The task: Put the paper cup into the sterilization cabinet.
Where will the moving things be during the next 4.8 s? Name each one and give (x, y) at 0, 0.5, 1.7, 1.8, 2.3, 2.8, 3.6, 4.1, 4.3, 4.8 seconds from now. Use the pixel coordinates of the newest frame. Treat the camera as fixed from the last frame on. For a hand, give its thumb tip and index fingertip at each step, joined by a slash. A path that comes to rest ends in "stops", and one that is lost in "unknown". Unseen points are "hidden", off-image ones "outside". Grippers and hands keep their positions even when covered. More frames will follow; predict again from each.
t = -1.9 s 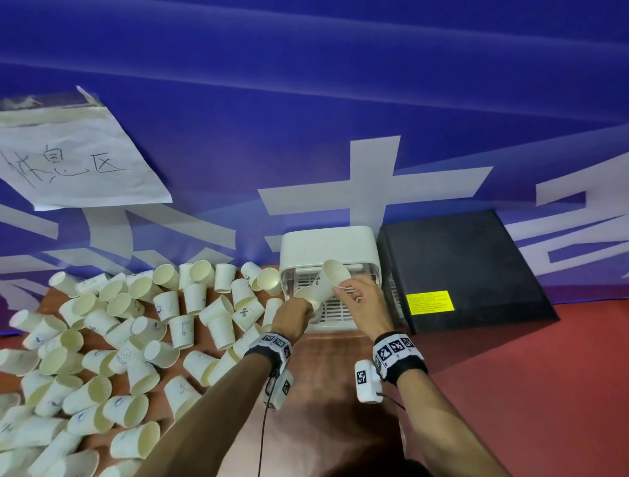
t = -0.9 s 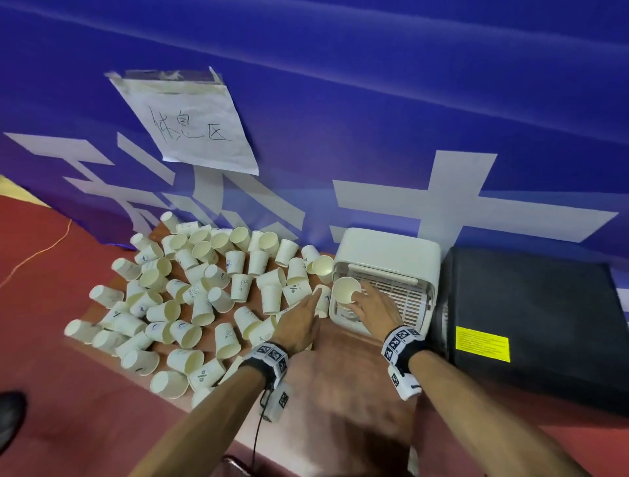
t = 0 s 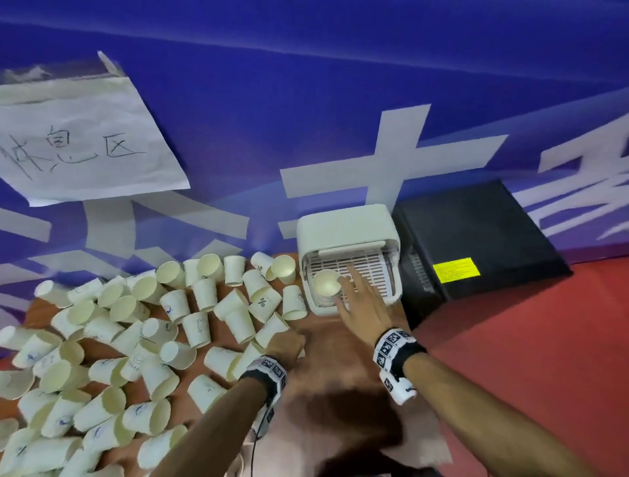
white paper cup: (298, 349) (308, 312) (325, 282) (324, 283) (323, 271) (325, 288) (321, 280) stops
white paper cup: hidden hidden hidden hidden hidden (265, 383) (265, 383) (262, 389) (265, 390) (280, 394)
left hand: (299, 346)/(297, 346) (309, 303)/(303, 305) (322, 294)/(318, 299) (321, 297)/(315, 303) (311, 292)/(319, 283) (285, 314)/(282, 306) (259, 318)/(255, 315) (220, 346)/(211, 348) (225, 351)/(216, 353) (238, 358)/(229, 361)
right hand: (339, 300)/(339, 282) (323, 324)/(316, 298) (330, 306)/(336, 289) (330, 305)/(335, 290) (326, 287)/(335, 275) (338, 299)/(337, 285) (299, 307)/(299, 296) (276, 398)/(245, 380) (280, 394)/(253, 382) (290, 394)/(257, 391)

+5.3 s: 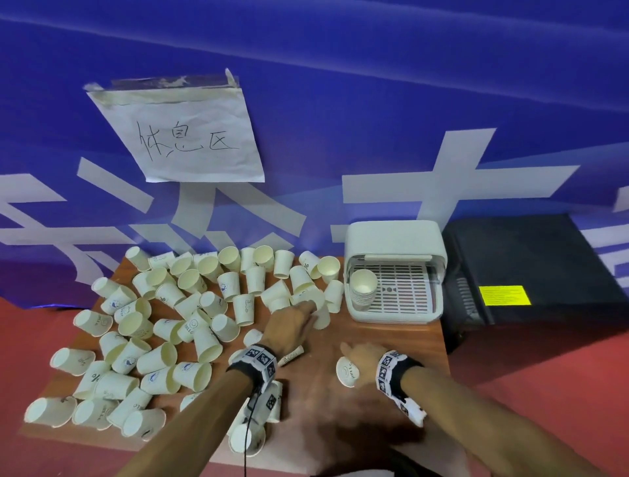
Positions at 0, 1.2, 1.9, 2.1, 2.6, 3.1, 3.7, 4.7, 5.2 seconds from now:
white paper cup: (348, 371) (365, 269) (363, 285) (364, 285) (373, 270) (366, 270) stops
white paper cup: (313, 307) (351, 294) hidden hidden hidden hidden hidden hidden hidden
white paper cup with writing: hidden hidden hidden hidden hidden hidden hidden (280, 351) (335, 349)
white paper cup: (272, 401) (272, 401) (272, 401) (272, 401) (272, 401) (272, 401) (272, 401) (274, 401) (295, 386)
left hand: (316, 316)/(310, 317) (373, 296)/(365, 297) (343, 296)/(358, 281) (345, 292)/(356, 281) (354, 290)/(363, 259) (348, 298)/(362, 267) (334, 306)/(343, 282) (274, 417)/(278, 380) (294, 395)/(292, 369)
right hand: (356, 386)/(348, 351) (370, 279)/(375, 280) (364, 308)/(370, 276) (357, 307)/(371, 271) (359, 268)/(365, 267) (356, 271)/(362, 266) (357, 277)/(365, 271) (302, 366)/(275, 346) (344, 364)/(337, 338)

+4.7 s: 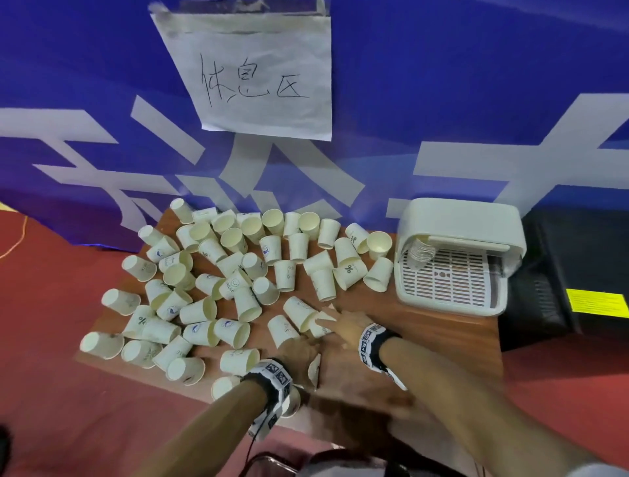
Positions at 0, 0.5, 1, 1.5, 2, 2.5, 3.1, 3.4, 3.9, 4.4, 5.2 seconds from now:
white paper cup with writing: (322, 323) (380, 329) (450, 296) (469, 286) (431, 274) (415, 279) (413, 278) (412, 278) (420, 279) stops
white paper cup: (313, 370) (336, 360) (407, 277) (427, 272) hidden hidden hidden hidden hidden hidden hidden
left hand: (314, 387)/(318, 351) (336, 370)/(334, 343) (398, 275)/(390, 289) (419, 273)/(414, 290) (411, 280)/(404, 295) (410, 282)/(403, 281) (407, 299)/(409, 274) (402, 298)/(405, 273) (405, 299)/(410, 272) (360, 303)/(356, 300) (291, 423)/(282, 376)
right hand: (344, 341)/(318, 317) (389, 346)/(383, 318) (451, 311)/(456, 280) (470, 300)/(486, 282) (434, 284)/(441, 256) (414, 291)/(421, 261) (414, 287)/(420, 264) (413, 288)/(424, 266) (416, 288)/(431, 263) (387, 295)/(395, 288) (290, 377)/(261, 364)

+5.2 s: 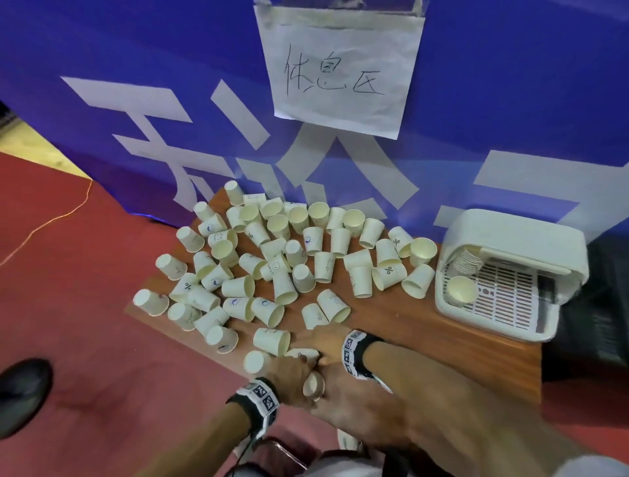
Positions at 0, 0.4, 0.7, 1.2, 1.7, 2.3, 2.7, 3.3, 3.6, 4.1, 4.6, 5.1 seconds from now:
white paper cup with percent mark: (303, 355) (303, 358) (305, 350) (303, 350) (334, 345) (449, 345) (482, 325) (471, 277) (465, 290) hidden hidden hidden
white paper cup: (313, 385) (313, 387) (326, 382) (303, 386) (315, 366) (392, 364) (410, 354) (454, 300) (462, 275) (472, 272) (464, 288) (464, 291)
left hand: (318, 405)/(313, 359) (315, 396)/(306, 372) (332, 389)/(325, 363) (312, 376)/(296, 362) (321, 369)/(309, 352) (395, 379)/(397, 334) (423, 379)/(408, 330) (459, 300)/(453, 307) (468, 287)/(459, 294) (468, 289)/(466, 291) (454, 294)/(458, 297) (460, 300)/(462, 293)
right hand: (321, 362)/(295, 344) (322, 362)/(321, 356) (333, 359)/(319, 344) (314, 355)/(294, 335) (340, 345)/(335, 329) (450, 361)/(453, 349) (480, 343)/(480, 340) (476, 307)/(472, 295) (464, 306)/(465, 297) (506, 315)/(500, 296) (505, 307)/(499, 285) (489, 304)/(477, 291)

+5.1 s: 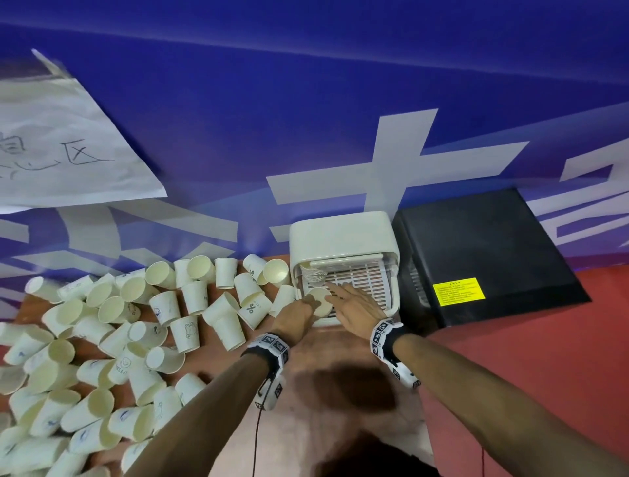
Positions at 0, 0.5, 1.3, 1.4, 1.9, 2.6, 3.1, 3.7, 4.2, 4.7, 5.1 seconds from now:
white paper cup: (229, 330) (230, 329) (239, 340) (239, 341) (252, 334) (312, 286) (317, 302) hidden hidden hidden hidden
white paper cup with blue logo: (283, 300) (284, 309) (284, 324) (285, 328) (289, 328) (361, 310) (355, 303) (320, 299) stops
white paper cup with percent mark: (255, 310) (255, 310) (255, 310) (255, 310) (255, 310) (255, 310) (255, 310) (255, 310) (255, 311) (265, 316) (230, 319)
white paper cup: (276, 272) (276, 272) (276, 272) (276, 272) (276, 272) (276, 272) (276, 272) (276, 272) (276, 272) (276, 272) (279, 286)
left hand: (316, 315)/(318, 305) (232, 334)/(216, 312) (234, 341)/(229, 340) (232, 342)/(228, 343) (247, 340)/(248, 334) (315, 310)/(316, 310) (320, 319)/(315, 319) (293, 333)/(308, 311) (232, 326)/(241, 317) (237, 324)/(252, 312) (209, 326)/(215, 314)
right hand: (339, 309)/(328, 299) (277, 319)/(264, 299) (285, 329)/(277, 312) (285, 332)/(276, 319) (307, 334)/(282, 313) (384, 316)/(369, 292) (382, 306)/(368, 287) (336, 307)/(331, 288) (331, 312)/(335, 281) (282, 312)/(281, 302) (279, 312)/(283, 305)

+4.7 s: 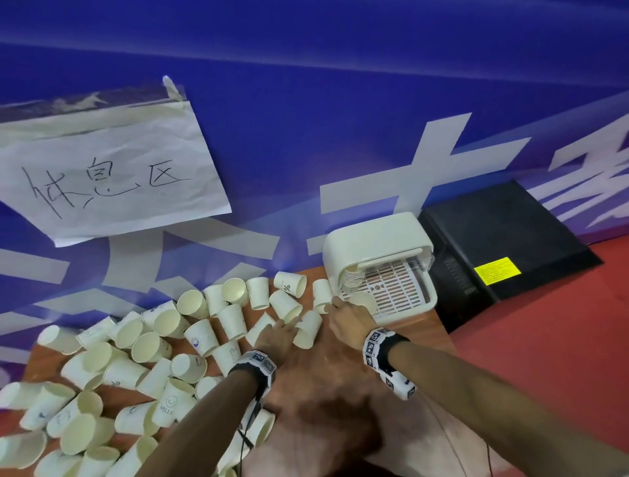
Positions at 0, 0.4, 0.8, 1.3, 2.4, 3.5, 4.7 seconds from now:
white paper cup with percent mark: (307, 329) (274, 337) (262, 334) (298, 327) (370, 307) hidden hidden
white paper cup: (322, 295) (320, 295) (310, 306) (317, 298) (383, 279) (362, 305) (363, 303)
white paper cup with blue logo: (260, 329) (260, 329) (260, 329) (260, 329) (260, 329) (260, 329) (250, 339)
left hand: (288, 338)/(298, 325) (264, 343)/(265, 331) (258, 338)/(253, 335) (302, 341)/(296, 339) (367, 319)/(368, 318) (351, 335)/(362, 306) (251, 353)/(262, 330)
right hand: (336, 317)/(331, 309) (325, 321)/(325, 314) (326, 319)/(323, 307) (320, 315)/(331, 304) (400, 295)/(397, 293) (382, 324)/(373, 302) (313, 334)/(295, 321)

